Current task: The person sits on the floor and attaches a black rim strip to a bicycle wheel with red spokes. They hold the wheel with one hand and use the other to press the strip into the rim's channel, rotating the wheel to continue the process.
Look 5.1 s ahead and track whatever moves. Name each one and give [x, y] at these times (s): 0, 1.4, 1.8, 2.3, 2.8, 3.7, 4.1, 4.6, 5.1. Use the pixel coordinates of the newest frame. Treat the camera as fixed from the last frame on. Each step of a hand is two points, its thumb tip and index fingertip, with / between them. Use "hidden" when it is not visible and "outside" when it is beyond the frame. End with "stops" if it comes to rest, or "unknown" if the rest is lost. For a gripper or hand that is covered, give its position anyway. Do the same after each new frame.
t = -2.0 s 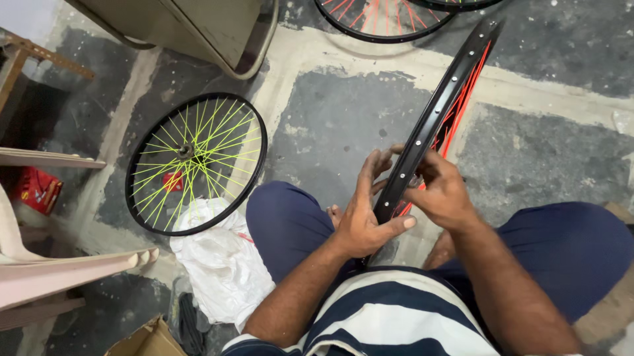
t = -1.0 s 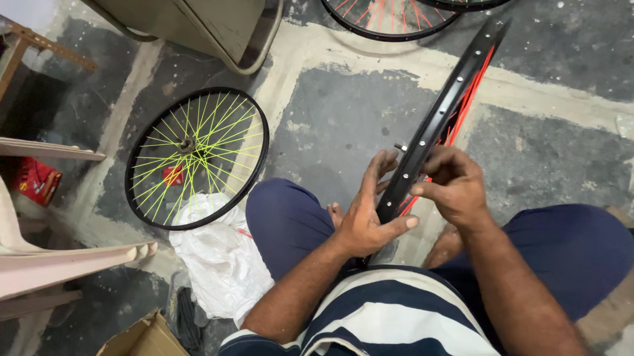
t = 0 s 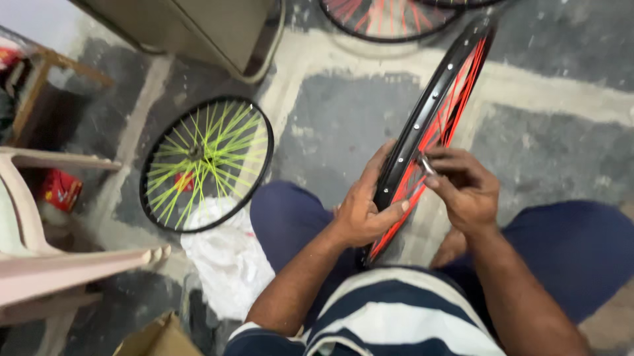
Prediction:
small metal spoke wrench: [426, 165] [400, 184] [401, 182] [404, 177] [406, 185] [413, 177] [414, 173] [417, 166] [407, 165]
left hand: [403, 204]/[386, 142] [401, 223]/[360, 153] [400, 222]/[360, 153] [404, 222]/[365, 156] [406, 228]/[369, 156] [410, 224]/[369, 152] [419, 169]/[394, 104] [397, 200]/[374, 141] [402, 201]/[375, 140]
right hand: [430, 180]/[435, 167] [391, 197]/[387, 165] [401, 200]/[395, 170] [396, 188]/[408, 175] [392, 195]/[387, 167] [403, 180]/[411, 165] [415, 167]/[411, 164] [424, 175]/[428, 164] [421, 171]/[415, 161]

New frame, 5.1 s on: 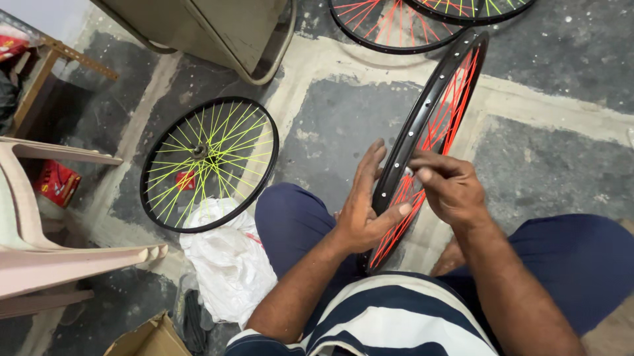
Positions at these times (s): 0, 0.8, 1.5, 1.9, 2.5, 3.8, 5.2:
black bicycle wheel with red spokes: [426, 152] [426, 160] [425, 154] [426, 156] [432, 156] [435, 163] [432, 152]
small metal spoke wrench: [410, 171] [415, 184] [422, 184] [424, 184] [426, 185] hidden [416, 192]
left hand: [407, 204]/[382, 145] outside/[407, 294] [414, 228]/[365, 162] [416, 231]/[369, 163] [417, 231]/[372, 163] [453, 164]/[440, 96] [410, 230]/[371, 162]
right hand: [424, 177]/[419, 167] [425, 195]/[420, 182] [431, 193]/[432, 185] [427, 201]/[429, 186] [421, 194]/[436, 179] [435, 182]/[433, 170] [404, 199]/[408, 166]

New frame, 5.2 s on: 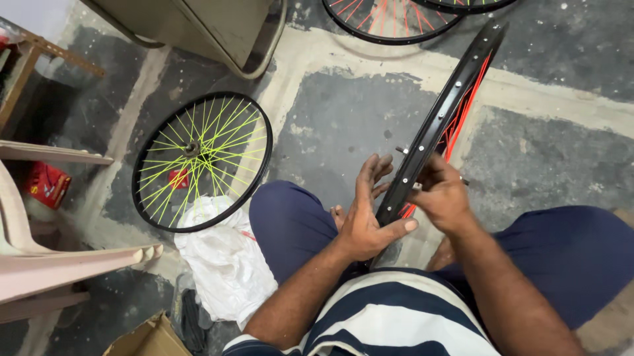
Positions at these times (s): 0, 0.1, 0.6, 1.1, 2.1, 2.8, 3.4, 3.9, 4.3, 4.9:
small metal spoke wrench: [417, 186] [416, 186] [417, 192] [419, 189] [416, 188] [421, 178] [425, 170] [418, 179] [420, 185] [424, 182]
left hand: [412, 225]/[372, 155] [412, 224]/[372, 155] [413, 226]/[376, 157] [414, 228]/[375, 157] [413, 226]/[376, 156] [420, 196]/[378, 127] [406, 212]/[391, 155] [407, 215]/[392, 156] [413, 221]/[384, 155] [414, 223]/[383, 155]
right hand: [405, 193]/[410, 160] [406, 198]/[402, 163] [413, 196]/[417, 183] [404, 200]/[403, 166] [401, 198]/[398, 168] [419, 178]/[406, 160] [429, 182]/[435, 169] [402, 180]/[404, 151] [407, 190]/[406, 166] [409, 188]/[415, 162]

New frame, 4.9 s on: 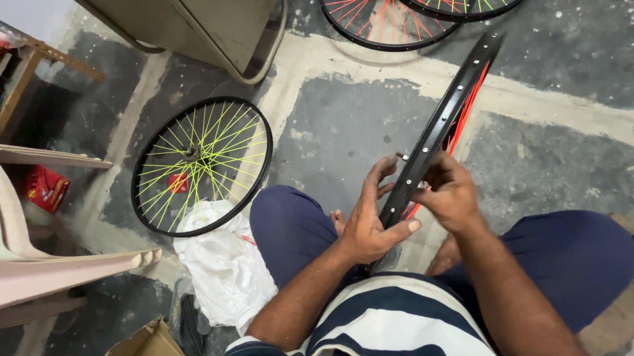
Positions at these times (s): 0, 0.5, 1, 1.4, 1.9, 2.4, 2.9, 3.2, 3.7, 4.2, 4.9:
left hand: [414, 226]/[382, 159] [411, 222]/[378, 156] [413, 225]/[383, 158] [414, 226]/[384, 157] [412, 228]/[384, 158] [411, 229]/[383, 161] [434, 171]/[416, 103] [423, 206]/[411, 141] [409, 223]/[396, 165] [404, 226]/[380, 159] [403, 226]/[381, 157]
right hand: [408, 193]/[414, 166] [413, 202]/[409, 165] [415, 193]/[420, 168] [413, 198]/[411, 171] [431, 199]/[428, 179] [422, 199]/[405, 175] [421, 186]/[419, 179] [414, 213]/[405, 205] [426, 194]/[431, 181] [405, 191]/[411, 165] [404, 191]/[410, 159]

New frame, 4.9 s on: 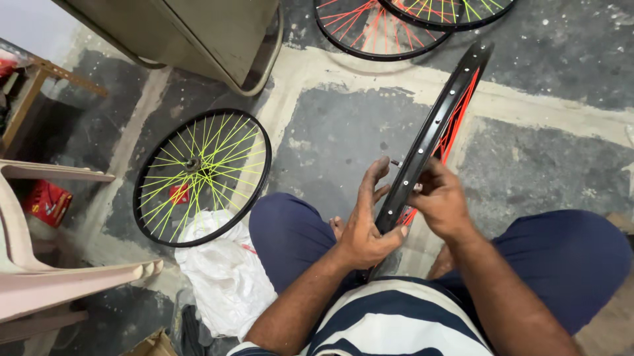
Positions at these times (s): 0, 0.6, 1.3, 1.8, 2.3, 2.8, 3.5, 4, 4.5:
small metal spoke wrench: [417, 188] [418, 194] [414, 195] [424, 190] [417, 191] [419, 193] [423, 196] [430, 199] [418, 200]
right hand: [401, 194]/[407, 163] [422, 196]/[420, 181] [417, 199]/[417, 187] [404, 192]/[408, 173] [403, 202]/[394, 179] [411, 196]/[418, 168] [415, 201]/[422, 172] [408, 190]/[419, 180] [425, 207]/[408, 182]

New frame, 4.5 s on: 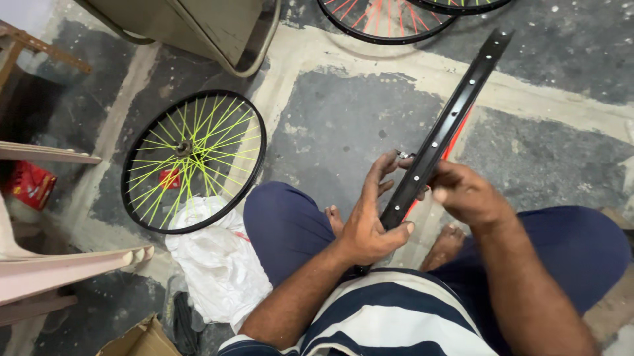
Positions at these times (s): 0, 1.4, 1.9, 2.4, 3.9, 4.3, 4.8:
small metal spoke wrench: [425, 191] hidden [432, 176] [423, 182] [426, 186] [430, 186] [434, 186]
left hand: [408, 228]/[382, 154] [428, 205]/[406, 129] [408, 214]/[398, 156] [419, 214]/[411, 173] [419, 217]/[412, 181] [419, 219]/[414, 184] [424, 220]/[413, 190]
right hand: [432, 199]/[415, 172] [422, 190]/[427, 176] [423, 184]/[426, 171] [408, 181]/[408, 159] [419, 204]/[417, 165] [440, 195]/[438, 184] [413, 187]/[415, 164]

